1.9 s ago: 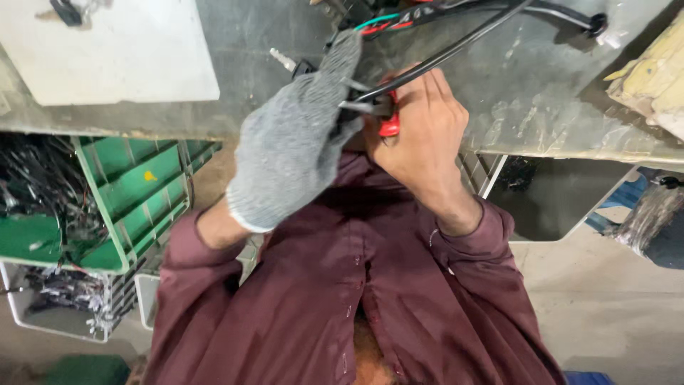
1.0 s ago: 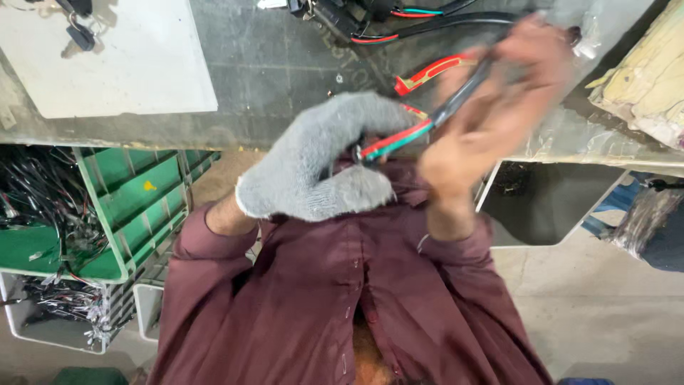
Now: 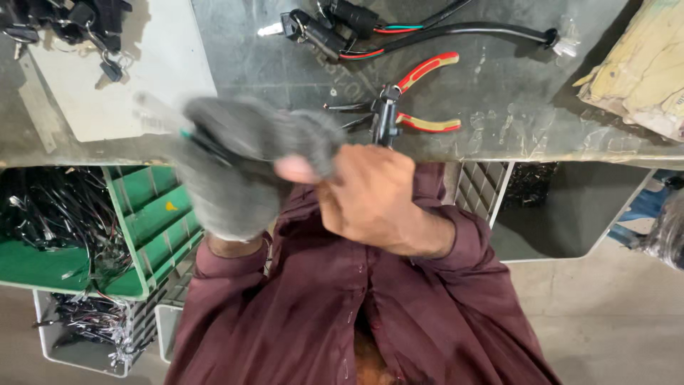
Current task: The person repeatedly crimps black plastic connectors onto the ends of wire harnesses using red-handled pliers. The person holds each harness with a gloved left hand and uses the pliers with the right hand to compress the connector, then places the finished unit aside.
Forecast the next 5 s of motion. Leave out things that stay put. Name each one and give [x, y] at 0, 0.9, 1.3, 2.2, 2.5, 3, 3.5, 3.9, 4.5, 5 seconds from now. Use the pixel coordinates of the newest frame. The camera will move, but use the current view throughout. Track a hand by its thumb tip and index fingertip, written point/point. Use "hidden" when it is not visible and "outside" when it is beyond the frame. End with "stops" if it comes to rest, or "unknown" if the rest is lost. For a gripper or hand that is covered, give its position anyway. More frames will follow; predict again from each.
red-handled needle-nose pliers: [404, 104] [404, 104] [404, 104] [447, 105] [433, 139] [446, 108] [439, 102] [433, 120] [423, 115] [426, 68]
black ignition switch wire harness: [305, 171] [408, 174] [319, 110] [324, 104] [333, 102] [345, 97] [352, 94] [351, 103] [358, 102] [337, 112]
left hand: [189, 136]/[274, 144] [400, 183]/[397, 157] [338, 118]/[332, 93] [358, 161]/[343, 124] [371, 161]/[361, 125] [358, 146]/[370, 123] [367, 168]/[358, 134] [368, 173]/[359, 127] [348, 132]/[358, 117] [342, 148]/[340, 102]
right hand: [317, 176]/[325, 155] [657, 138]/outside [365, 142]/[363, 114] [414, 124]/[446, 71] [428, 134]/[425, 94] [436, 97]/[491, 87] [444, 106]/[490, 63] [433, 106]/[493, 105] [421, 104]/[464, 88] [362, 162]/[381, 112]

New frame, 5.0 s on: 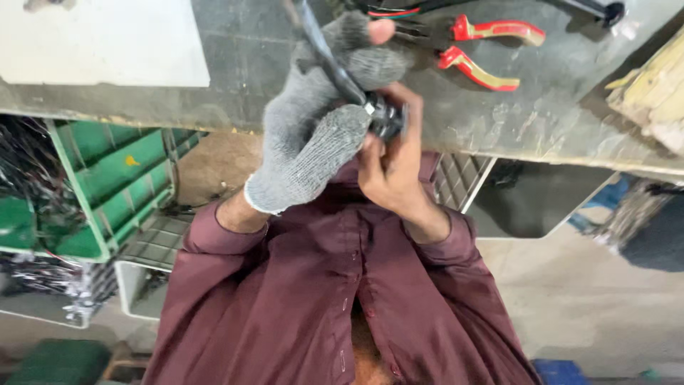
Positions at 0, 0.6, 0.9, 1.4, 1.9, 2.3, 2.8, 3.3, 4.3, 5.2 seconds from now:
red-handled needle-nose pliers: [456, 43] [456, 43] [456, 43] [456, 43] [456, 43] [456, 43] [452, 56] [397, 117] [394, 119] [393, 129]
black ignition switch wire harness: [342, 80] [286, 127] [295, 113] [335, 75] [302, 156] [358, 73] [378, 97] [394, 131] [372, 102] [392, 99]
left hand: [350, 129]/[353, 72] [359, 133]/[339, 95] [350, 132]/[315, 72] [359, 119]/[345, 78] [357, 192]/[367, 160] [356, 132]/[365, 98] [344, 137]/[360, 106] [361, 156]/[361, 98] [363, 160]/[344, 82] [359, 152]/[346, 81]
right hand: [364, 142]/[389, 84] [364, 123]/[371, 92] [355, 130]/[365, 95] [375, 119]/[365, 118] [370, 187]/[342, 157] [372, 141]/[380, 94] [431, 82]/[485, 43] [367, 105]/[388, 90] [378, 116]/[392, 92] [366, 107]/[393, 103]

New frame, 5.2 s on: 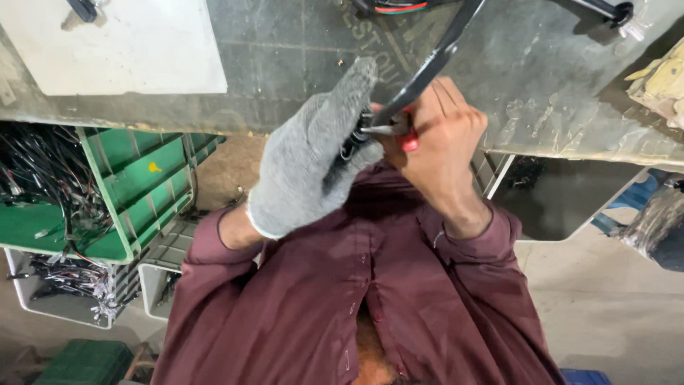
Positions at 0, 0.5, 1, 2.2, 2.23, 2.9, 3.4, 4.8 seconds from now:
red-handled needle-nose pliers: [404, 128] [397, 82] [416, 69] stops
black ignition switch wire harness: [403, 98] [229, 76] hidden hidden hidden hidden hidden hidden
black ignition switch wire harness: hidden hidden outside [341, 123] [345, 119] [425, 139] [325, 102] [296, 168]
left hand: [371, 152]/[357, 82] [235, 108]/[207, 44] [348, 63]/outside [330, 132]/[340, 99] [329, 127]/[341, 99] [395, 154]/[411, 146] [359, 116]/[362, 84] [362, 201]/[373, 174]
right hand: [378, 108]/[405, 104] [377, 107]/[404, 63] outside [350, 138]/[369, 109] [364, 135]/[383, 109] outside [383, 127]/[402, 73] [380, 184]/[358, 166]

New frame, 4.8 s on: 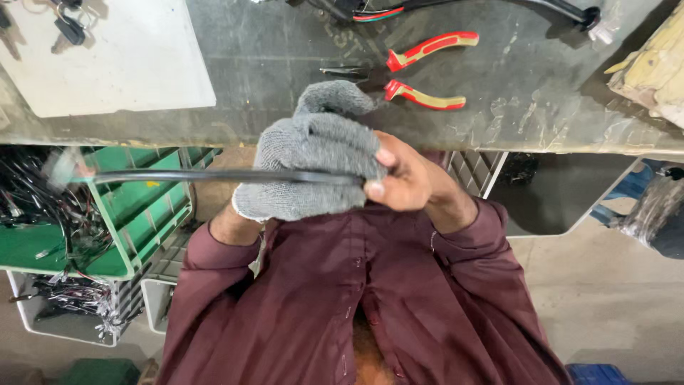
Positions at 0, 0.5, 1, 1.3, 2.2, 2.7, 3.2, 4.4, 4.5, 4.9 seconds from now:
red-handled needle-nose pliers: [398, 76] [398, 76] [472, 74] [411, 110] [395, 119] [388, 133] [399, 138] [399, 82] stops
black ignition switch wire harness: [289, 176] [337, 69] [392, 111] [403, 117] [378, 98] [386, 92] [404, 126] [30, 64] hidden hidden
black ignition switch wire harness: [425, 3] [425, 3] [425, 3] [425, 3] [425, 3] [425, 3] [425, 3] [425, 3] [425, 3] [416, 27]
left hand: [355, 205]/[364, 178] [339, 113]/[347, 68] [358, 145]/[374, 123] [349, 150]/[362, 97] [355, 146]/[337, 88] [350, 135]/[341, 90] [363, 193]/[373, 114] [22, 21]/[52, 14] outside [370, 64]/[364, 26]
right hand: [373, 188]/[351, 171] [344, 164]/[376, 77] [445, 97]/[447, 58] [389, 99]/[403, 87] [364, 115]/[399, 104] [362, 138]/[390, 121] [337, 116]/[381, 103] [356, 100]/[389, 33] [377, 56]/[398, 3] [400, 57]/[396, 43]

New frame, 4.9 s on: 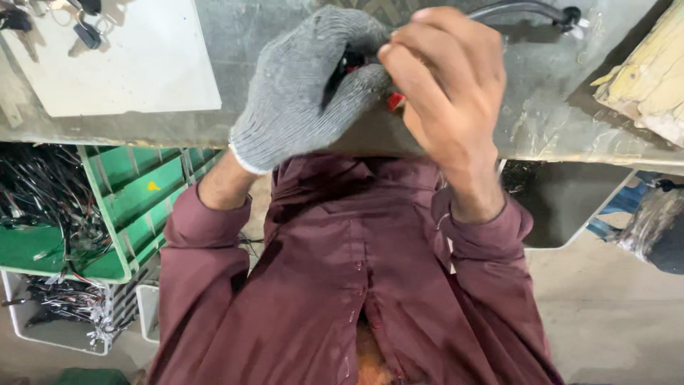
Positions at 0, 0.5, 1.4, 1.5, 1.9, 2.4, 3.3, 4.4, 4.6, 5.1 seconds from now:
black ignition switch wire harness: [411, 37] [392, 131] [402, 261] [439, 269] [380, 151] [308, 111] [285, 99] [291, 94] [268, 166] [340, 64]
left hand: [369, 73]/[365, 37] [365, 122]/[380, 109] [442, 252]/[446, 233] [439, 260]/[444, 239] [367, 162]/[390, 161] [347, 123]/[352, 107] [356, 125]/[337, 78] [346, 164]/[354, 124] [331, 192]/[338, 164] [344, 125]/[351, 71]
right hand: [398, 67]/[394, 54] [401, 134]/[356, 146] [598, 295]/[485, 297] outside/[613, 293] [593, 100]/[630, 28] [370, 135]/[385, 95] [371, 130]/[376, 96] [345, 153]/[349, 155] [343, 191]/[337, 184] [358, 147]/[378, 92]

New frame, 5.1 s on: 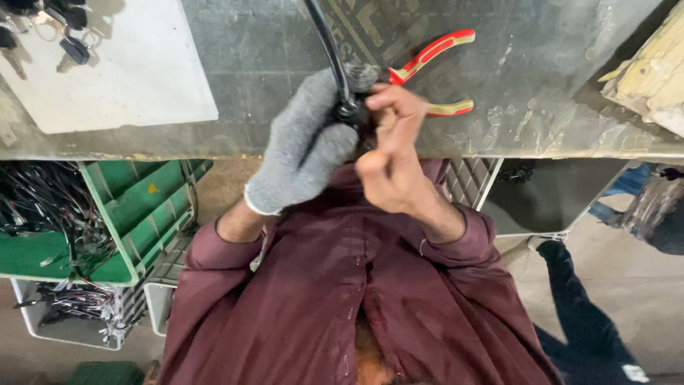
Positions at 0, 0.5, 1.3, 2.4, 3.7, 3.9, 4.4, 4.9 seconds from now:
red-handled needle-nose pliers: [404, 83] [437, 76] [397, 117] [387, 131] [534, 43] stops
black ignition switch wire harness: [339, 75] [377, 94] [384, 120] [388, 97] hidden hidden hidden hidden
black ignition switch wire harness: hidden hidden hidden hidden hidden [353, 105] [349, 204] [299, 135]
left hand: [344, 131]/[349, 74] [336, 136]/[356, 114] [366, 182]/[354, 96] [355, 150]/[333, 92] unknown
right hand: [359, 151]/[378, 91] [400, 102]/[442, 64] [356, 125]/[383, 93] [360, 127]/[390, 113] [430, 65]/[496, 37] [384, 114]/[364, 68] [330, 227]/[326, 207] [378, 150]/[394, 130]

